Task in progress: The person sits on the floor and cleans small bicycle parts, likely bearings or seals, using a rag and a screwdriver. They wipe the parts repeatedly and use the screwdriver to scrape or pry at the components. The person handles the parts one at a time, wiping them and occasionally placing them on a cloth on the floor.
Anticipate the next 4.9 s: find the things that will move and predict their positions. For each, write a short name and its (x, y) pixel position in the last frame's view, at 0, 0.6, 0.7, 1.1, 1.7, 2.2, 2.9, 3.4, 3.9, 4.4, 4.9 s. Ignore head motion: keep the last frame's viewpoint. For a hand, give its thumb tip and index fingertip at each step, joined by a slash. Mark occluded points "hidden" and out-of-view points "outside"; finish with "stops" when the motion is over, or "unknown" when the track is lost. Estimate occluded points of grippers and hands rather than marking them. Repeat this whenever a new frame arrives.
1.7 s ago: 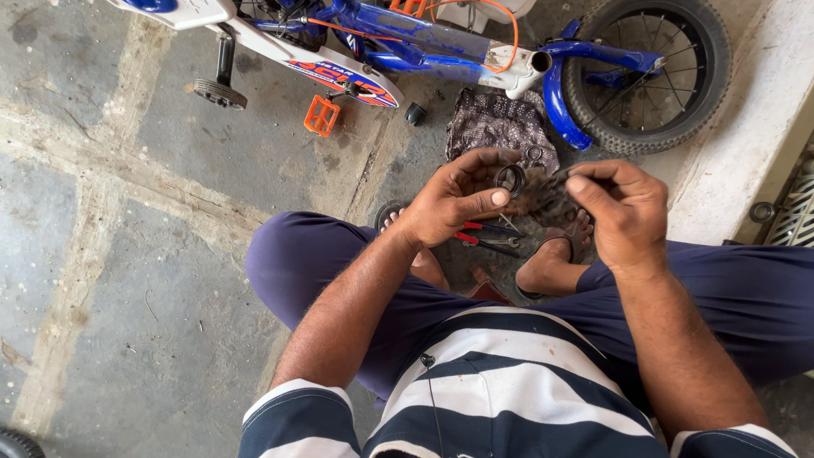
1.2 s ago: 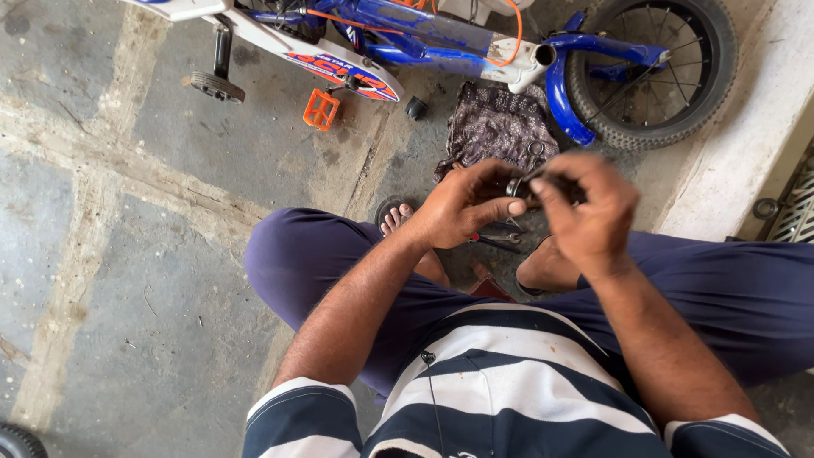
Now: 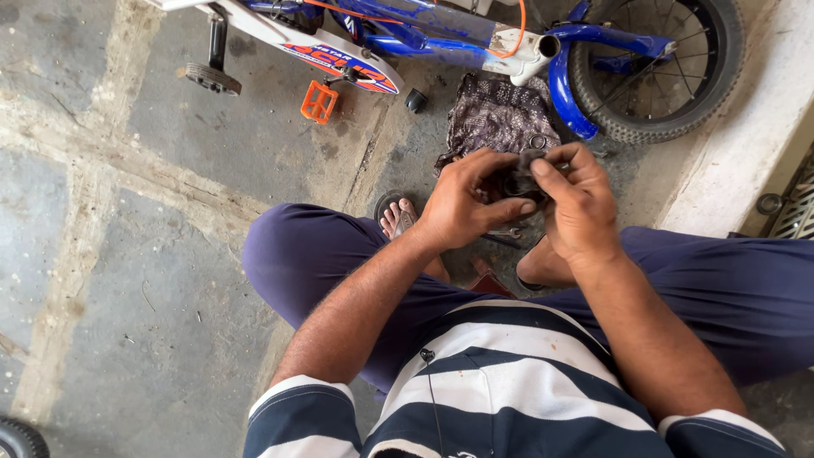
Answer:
dirty brown rag: (534, 176) (564, 173) (559, 150) (561, 177) (578, 148) (560, 146) (550, 187) (549, 182) (573, 174) (546, 190) (567, 183)
black metal bearing cup: (516, 183) (513, 170) (521, 177) (528, 192) (522, 179) (533, 184) (529, 182) (529, 197) (524, 176) (527, 187) (535, 190)
left hand: (529, 211)/(522, 161) (514, 194)/(523, 150) (519, 199)/(531, 155) (527, 215)/(544, 165) (512, 185)/(535, 167) (521, 195)/(532, 161) (523, 204)/(531, 158) (530, 225)/(534, 173) (522, 199)/(528, 145) (525, 213)/(530, 168) (529, 210)/(523, 143)
right hand: (542, 163)/(548, 161) (577, 188)/(596, 164) (563, 197)/(575, 174) (574, 197)/(568, 177) (567, 196)/(568, 183) (543, 173)/(556, 171) (555, 195)/(557, 178) (552, 158)/(559, 156) (593, 168)/(597, 158) (541, 177)/(544, 170) (560, 178)/(564, 171)

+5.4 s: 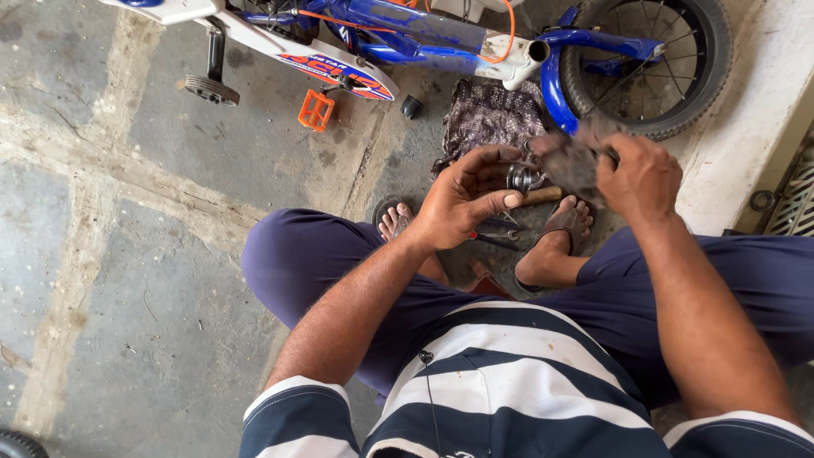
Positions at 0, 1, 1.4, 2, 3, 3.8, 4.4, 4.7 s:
dirty brown rag: (575, 163) (589, 176) stops
black metal bearing cup: (521, 178) (510, 179) (511, 182) (519, 183) (542, 58) (545, 60) (536, 58) (536, 58)
left hand: (515, 199)/(517, 152) (518, 203)/(512, 140) (518, 205)/(515, 147) (517, 202)/(526, 154) (522, 213)/(522, 187) (524, 216)/(523, 189) (511, 229)/(508, 192) (487, 221)/(481, 185)
right hand: (605, 153)/(608, 149) (535, 186)/(535, 174) (537, 188)/(537, 176) (530, 192)/(534, 172) (562, 78)/(561, 43) (560, 83)/(566, 46) (589, 142)/(608, 109) (544, 209)/(553, 179)

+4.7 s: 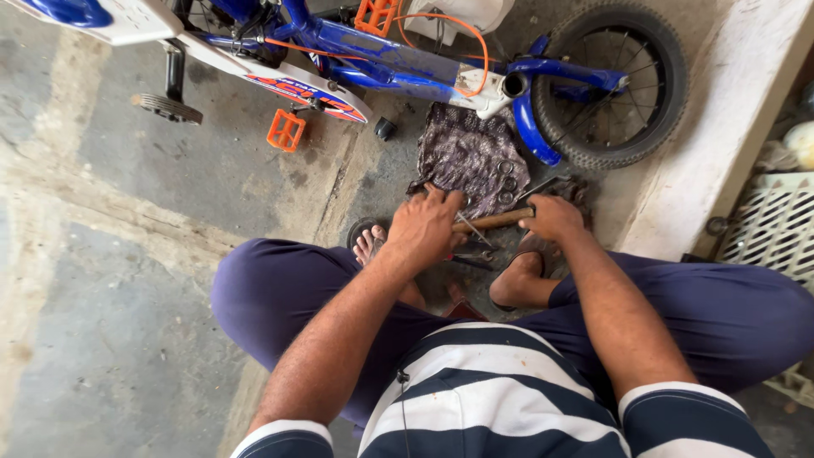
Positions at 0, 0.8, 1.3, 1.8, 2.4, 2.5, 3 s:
red cutter with black grips: hidden hidden hidden (426, 256) (538, 191) (567, 180) (527, 122)
left hand: (462, 238)/(455, 202) (439, 233)/(445, 203) (446, 236)/(444, 205) (453, 212)/(442, 181) (440, 100)/(449, 118) (446, 100)/(454, 118) (446, 95)/(482, 98)
right hand: (516, 222)/(524, 193) (447, 279)/(442, 253) (431, 257)/(433, 245) (428, 258)/(428, 252) (534, 226)/(548, 187) (558, 212)/(576, 157) (548, 165)/(544, 104)

